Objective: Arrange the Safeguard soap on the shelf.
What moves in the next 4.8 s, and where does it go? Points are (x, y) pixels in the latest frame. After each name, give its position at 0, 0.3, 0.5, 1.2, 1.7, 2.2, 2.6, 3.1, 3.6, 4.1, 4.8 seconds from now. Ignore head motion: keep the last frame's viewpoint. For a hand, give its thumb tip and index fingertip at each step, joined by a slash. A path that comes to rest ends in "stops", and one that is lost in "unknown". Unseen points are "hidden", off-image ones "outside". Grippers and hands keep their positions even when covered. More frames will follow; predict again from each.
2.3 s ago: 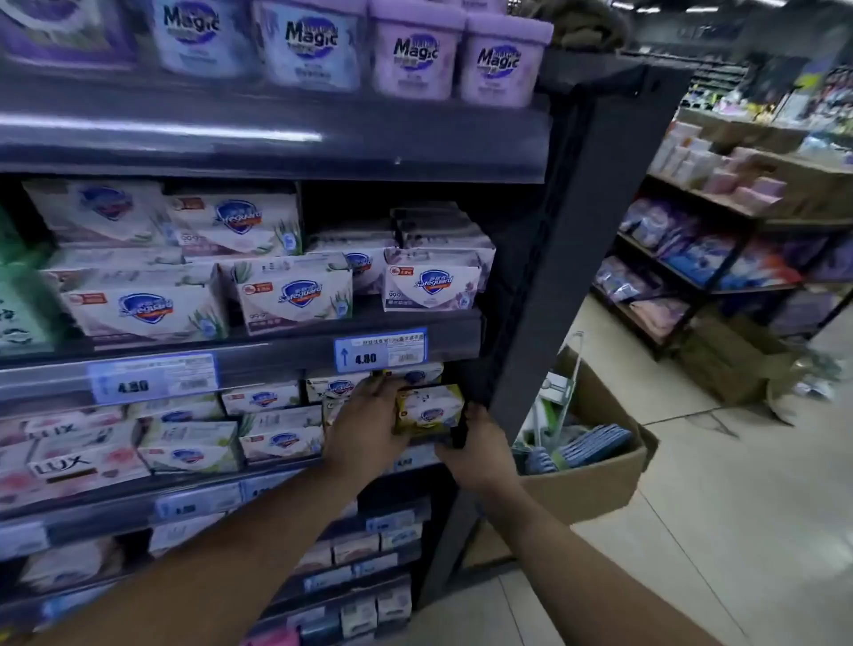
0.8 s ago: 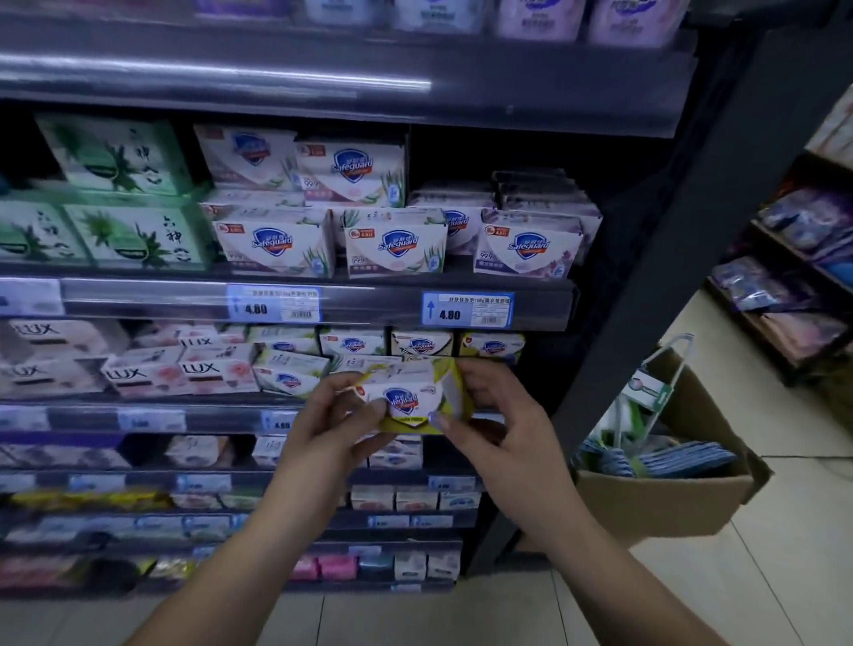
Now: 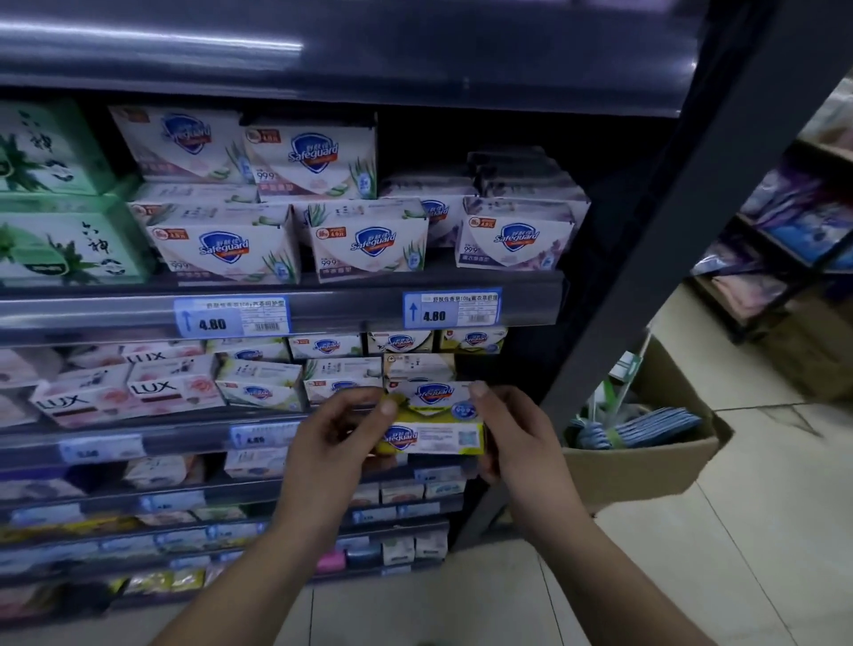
yellow Safeguard soap box: (432, 418) (443, 402) (475, 406) (494, 374) stops
beige and white Safeguard soap box: (418, 368) (418, 368) (418, 368) (418, 368) (432, 370) (442, 362) (451, 413) (451, 409) (470, 400) (456, 405) (425, 403)
left hand: (387, 406)/(391, 397) (418, 416)/(403, 397) (441, 425)/(441, 406) (457, 393)/(458, 358) (413, 390)/(399, 341) (421, 376)/(409, 343) (440, 427)/(414, 402) (424, 436)/(407, 395) (459, 429)/(422, 375) (402, 389)/(415, 386) (394, 418)/(389, 383)
right hand: (477, 386)/(468, 410) (480, 392)/(487, 391) (510, 407)/(501, 400) (514, 422)/(522, 372) (504, 421)/(512, 375) (499, 411)/(502, 384) (475, 402)/(482, 409) (477, 431)/(476, 392) (504, 394)/(490, 372) (488, 386)/(479, 395) (463, 414)/(464, 385)

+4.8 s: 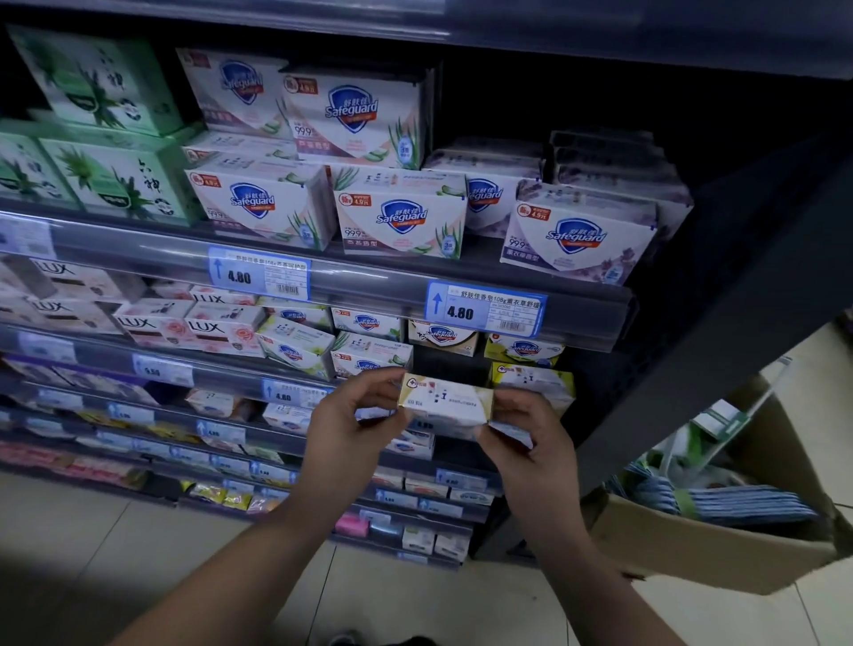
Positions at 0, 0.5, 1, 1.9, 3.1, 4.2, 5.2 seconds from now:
beige and white Safeguard soap box: (445, 405) (448, 382) (449, 377) (464, 377) stops
white and pink aloe Safeguard soap box: (371, 357) (371, 357) (371, 357) (361, 353) (244, 389) (234, 384) (329, 350)
left hand: (406, 412)/(406, 375) (403, 408)/(407, 366) (409, 416)/(407, 365) (331, 386)/(335, 350) (247, 369)/(262, 350) (267, 385)/(268, 375) (328, 397)/(330, 347)
right hand: (483, 428)/(490, 397) (476, 432)/(489, 377) (467, 439)/(474, 398) (384, 374)/(409, 319) (313, 435)/(335, 404) (315, 399)/(335, 376) (368, 410)/(401, 369)

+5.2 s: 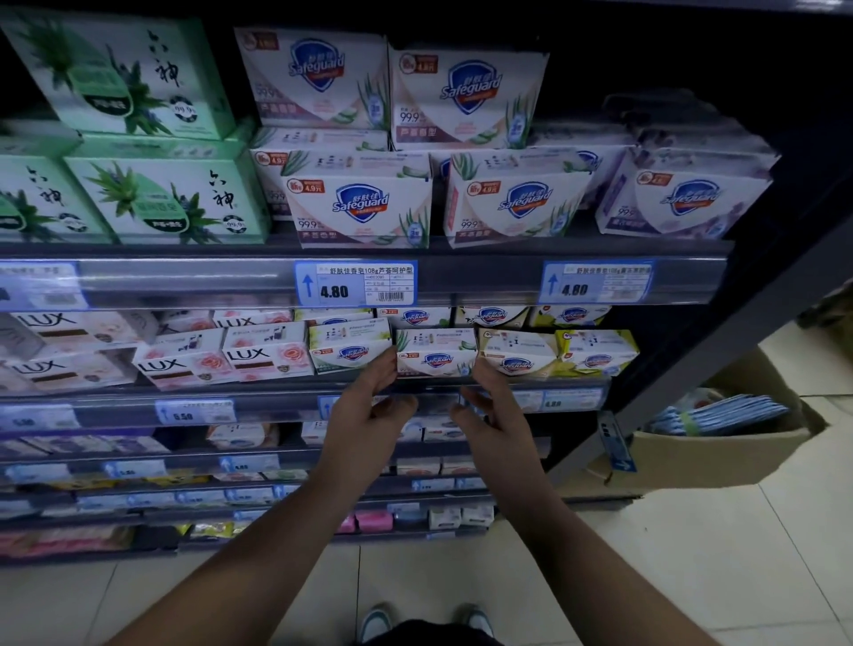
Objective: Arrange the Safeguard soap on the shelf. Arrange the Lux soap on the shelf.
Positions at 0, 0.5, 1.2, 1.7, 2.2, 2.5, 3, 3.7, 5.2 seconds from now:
green and white Safeguard soap box: (349, 344) (349, 344) (346, 348) (347, 385) (351, 381) (349, 390) (373, 399) (359, 392) (355, 349)
left hand: (405, 401)/(392, 349) (317, 395)/(312, 364) (312, 379)/(301, 347) (292, 360)/(303, 347) (302, 386)/(310, 375) (279, 372)/(290, 395) (346, 430)/(326, 384) (326, 419)/(318, 390) (288, 408)/(287, 369)
right hand: (455, 405)/(474, 357) (399, 387)/(393, 354) (389, 365)/(381, 323) (380, 377)/(387, 350) (392, 388)/(391, 373) (398, 369)/(391, 375) (400, 407)/(380, 394) (356, 427)/(391, 347) (349, 403)/(342, 375)

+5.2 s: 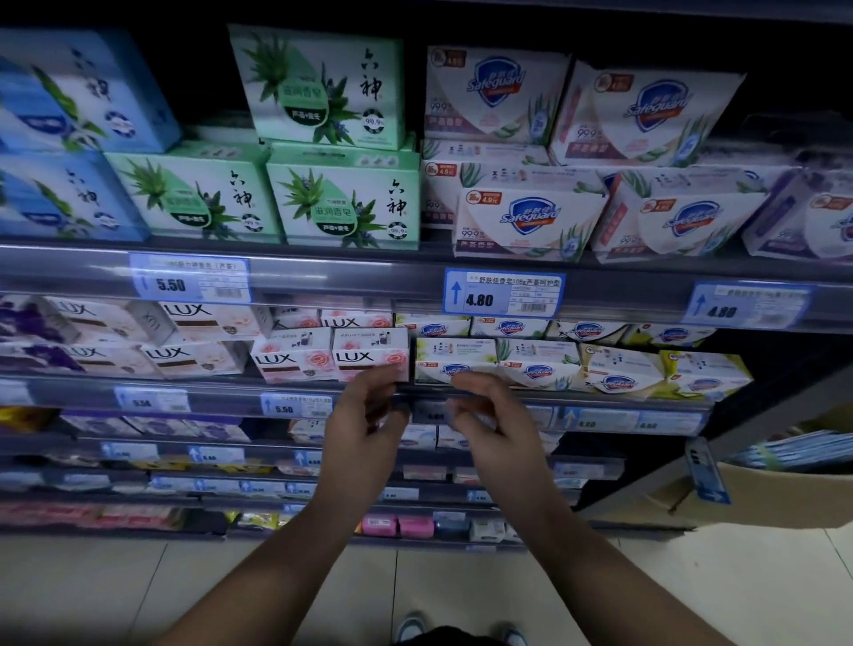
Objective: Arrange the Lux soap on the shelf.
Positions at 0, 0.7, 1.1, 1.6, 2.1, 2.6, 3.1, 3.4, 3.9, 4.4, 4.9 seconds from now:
pink Lux soap box: (371, 353) (372, 353) (399, 395) (435, 405) (383, 407) (286, 415) (282, 424) (330, 411) (371, 398) (363, 374) (368, 358)
left hand: (394, 410)/(396, 372) (344, 391)/(330, 355) (366, 398)/(350, 378) (375, 405)/(382, 387) (333, 417)/(354, 398) (190, 395)/(227, 379) (209, 399)/(241, 408) (276, 406)/(282, 389) (317, 413)/(320, 371) (326, 407)/(323, 362) (337, 405)/(327, 352)
right hand: (457, 410)/(452, 381) (414, 375)/(413, 331) (435, 388)/(446, 357) (467, 386)/(464, 397) (425, 407)/(426, 380) (335, 428)/(329, 416) (331, 405)/(314, 426) (360, 408)/(375, 386) (404, 425)/(411, 389) (398, 413)/(400, 369) (400, 416)/(405, 370)

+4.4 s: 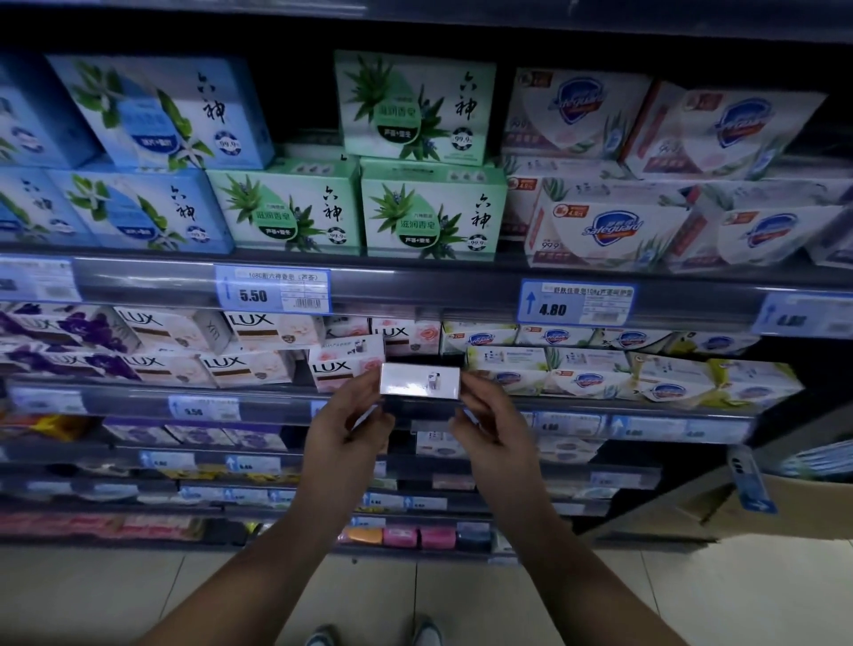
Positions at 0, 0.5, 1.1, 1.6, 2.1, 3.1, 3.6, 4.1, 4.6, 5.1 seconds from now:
pink Lux soap box: (420, 382) (422, 366) (432, 357) stops
pink Lux soap box: (345, 361) (345, 361) (345, 360) (363, 351) (351, 357) (368, 395) (389, 403) (379, 392) (370, 386) (339, 384)
left hand: (383, 415)/(381, 370) (393, 413)/(384, 361) (312, 394)/(306, 371) (308, 400)/(311, 366) (335, 383)/(327, 352) (322, 391)/(337, 384) (326, 394)/(334, 386) (334, 408)/(345, 376) (353, 410)/(308, 339) (300, 391)/(294, 359)
right hand: (455, 420)/(456, 377) (455, 423)/(458, 378) (370, 399)/(364, 362) (287, 364)/(294, 321) (350, 380)/(348, 339) (388, 402)/(407, 381) (440, 380)/(418, 381) (397, 396)/(423, 358) (412, 399)/(403, 369) (379, 404)/(373, 379)

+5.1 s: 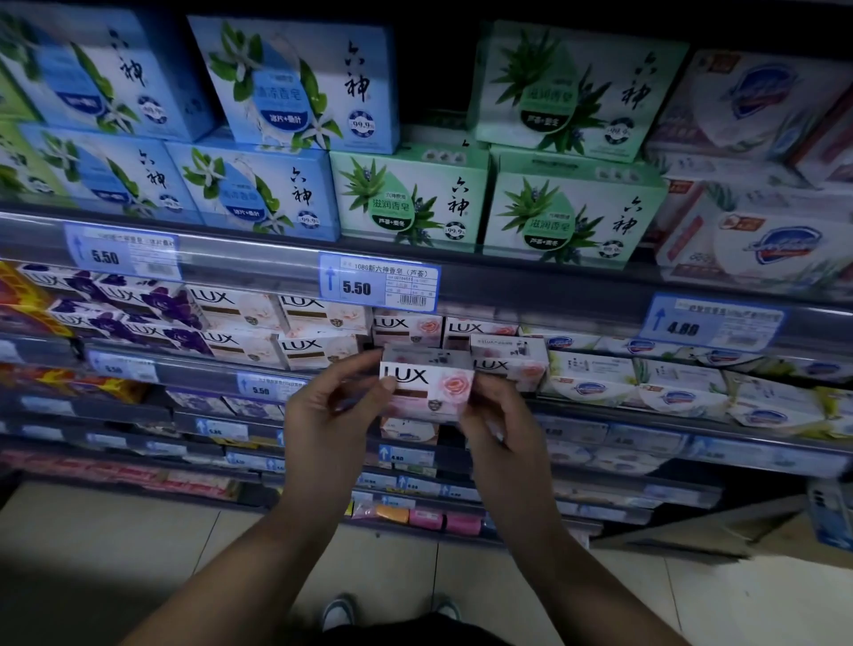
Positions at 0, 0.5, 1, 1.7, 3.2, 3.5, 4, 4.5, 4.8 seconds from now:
pink Lux soap box: (425, 384) (419, 350) stops
white and peach Lux soap box: (323, 314) (323, 314) (323, 314) (320, 310) (323, 394) (329, 393) (341, 383) (342, 317) (330, 311)
left hand: (383, 386)/(379, 353) (374, 393)/(376, 346) (364, 392)/(369, 348) (271, 367)/(276, 323) (299, 419)/(297, 400) (301, 428)/(296, 403) (322, 388)/(321, 361) (316, 367)/(313, 321) (305, 367)/(300, 313)
right hand: (462, 406)/(457, 380) (435, 409)/(446, 357) (443, 409)/(446, 375) (351, 321)/(363, 325) (366, 429)/(377, 400) (378, 432)/(387, 402) (397, 401)/(397, 370) (390, 317)/(395, 305) (387, 314)/(387, 311)

